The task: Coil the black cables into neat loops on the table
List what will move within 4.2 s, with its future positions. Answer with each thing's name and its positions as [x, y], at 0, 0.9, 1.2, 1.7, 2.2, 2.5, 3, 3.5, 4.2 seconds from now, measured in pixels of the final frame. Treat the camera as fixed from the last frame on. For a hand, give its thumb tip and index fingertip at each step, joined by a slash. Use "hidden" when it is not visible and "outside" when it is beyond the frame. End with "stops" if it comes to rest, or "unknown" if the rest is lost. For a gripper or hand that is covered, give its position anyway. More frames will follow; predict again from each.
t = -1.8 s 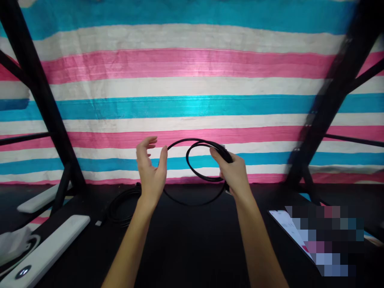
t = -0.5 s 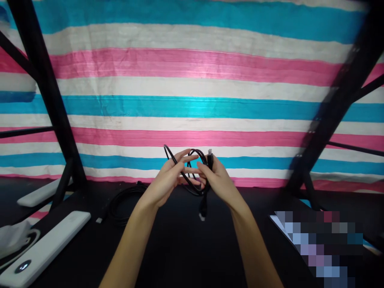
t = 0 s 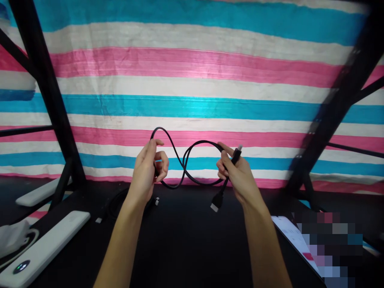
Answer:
black HDMI cable: [189, 164] [199, 183] [205, 173] [199, 184] [204, 170] [204, 183] [197, 175] [207, 176] [202, 182]
left hand: [158, 139]/[164, 143] [203, 172]/[210, 185] [196, 158]/[195, 161] [206, 170]/[204, 177] [185, 149]/[190, 162] [196, 155]/[194, 169] [185, 150]/[179, 170] [200, 161]/[190, 176] [199, 161]/[187, 178]
right hand: [221, 150]/[219, 143] [206, 164]/[207, 174] [224, 155]/[222, 165] [203, 178]/[208, 144] [223, 152]/[222, 161] [212, 158]/[214, 166] [201, 165]/[206, 159] [221, 148]/[220, 162] [215, 151]/[222, 168]

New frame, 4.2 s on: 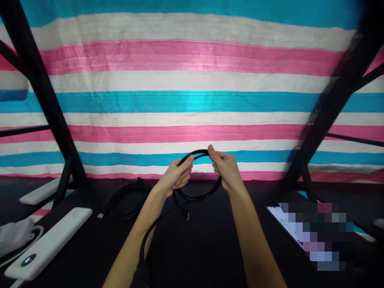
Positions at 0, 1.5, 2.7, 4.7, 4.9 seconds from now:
black HDMI cable: [198, 176] [190, 151] [197, 166] [192, 192] [189, 193]
left hand: [194, 155]/[183, 173] [152, 133]/[153, 162] [185, 151]/[180, 173] [178, 189]/[174, 187] [174, 183]/[168, 182]

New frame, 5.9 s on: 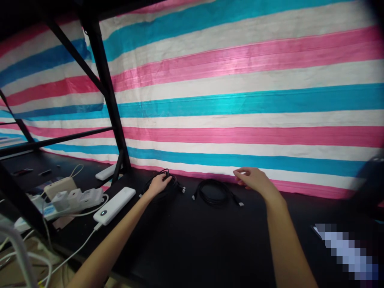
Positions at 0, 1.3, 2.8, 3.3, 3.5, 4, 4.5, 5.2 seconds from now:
black HDMI cable: [161, 185] [156, 182] [189, 160] [216, 157] [225, 178] [231, 178] [229, 178] [252, 190]
left hand: [172, 177]/[169, 183] [155, 168]/[159, 169] [143, 154]/[150, 159] [128, 169]/[131, 170] unknown

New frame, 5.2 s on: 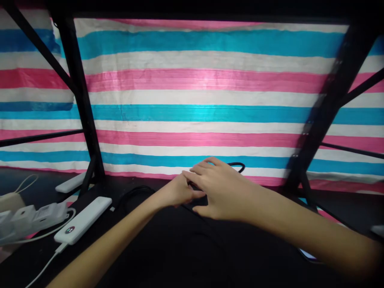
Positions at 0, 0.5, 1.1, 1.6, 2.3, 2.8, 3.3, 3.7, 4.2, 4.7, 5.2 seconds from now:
black HDMI cable: [222, 180] [193, 203] [197, 175] [191, 187] [194, 179] [202, 184] [205, 200] [210, 188] [219, 188] [219, 195] [202, 197]
left hand: [203, 195]/[203, 193] [202, 182]/[201, 188] [199, 176]/[194, 173] [173, 171]/[181, 166] [191, 171]/[190, 170] [198, 174]/[196, 177] [203, 197]/[181, 168] [195, 231]/[191, 221] [200, 258]/[198, 268] [165, 178]/[163, 191] [187, 178]/[188, 185]
right hand: [197, 201]/[189, 182] [198, 197]/[202, 201] [198, 148]/[195, 149] [222, 144]/[214, 143] [206, 164]/[223, 171] [206, 180]/[201, 157] [206, 181]/[199, 181] [210, 155]/[210, 166] [215, 155]/[214, 159] [230, 182]/[228, 184] [197, 179]/[195, 184]

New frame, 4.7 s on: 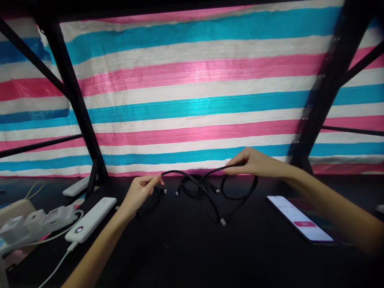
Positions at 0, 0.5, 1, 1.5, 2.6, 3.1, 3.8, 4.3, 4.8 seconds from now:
black HDMI cable: [216, 186] [199, 189] [197, 193] [194, 181] [201, 162] [204, 179] [203, 174] [192, 185] [210, 195]
left hand: [163, 174]/[163, 186] [184, 172]/[186, 179] [196, 179]/[191, 173] [183, 170]/[185, 179] [184, 187]/[187, 198] [187, 189]/[191, 187] [177, 178]/[185, 178] [178, 171]/[179, 179] [199, 186]/[198, 181]
right hand: [226, 172]/[225, 174] [193, 172]/[193, 178] [186, 173]/[183, 172] [200, 164]/[197, 168] [224, 135]/[225, 151] [209, 154]/[214, 168] [210, 148]/[213, 159] [195, 181]/[194, 172] [201, 172]/[221, 185]

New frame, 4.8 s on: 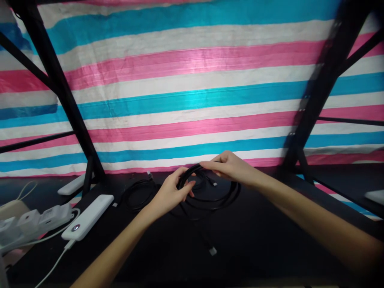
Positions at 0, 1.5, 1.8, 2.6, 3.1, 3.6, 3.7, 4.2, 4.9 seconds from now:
black HDMI cable: [207, 189] [220, 147] [231, 140] [206, 166] [204, 184] [206, 190] [197, 181] [194, 173] [194, 192]
left hand: [196, 181]/[195, 176] [177, 200]/[180, 200] [192, 210]/[195, 209] [153, 176]/[155, 170] [182, 172]/[184, 167] [201, 174]/[190, 184] [189, 167]/[177, 181] [170, 168]/[168, 190] [184, 180]/[171, 191]
right hand: [197, 166]/[218, 178] [252, 117]/[255, 146] [268, 114]/[265, 148] [221, 138]/[231, 157] [211, 159]/[221, 177] [193, 168]/[196, 172] [197, 166]/[196, 161] [206, 177]/[200, 177] [199, 177]/[209, 184]

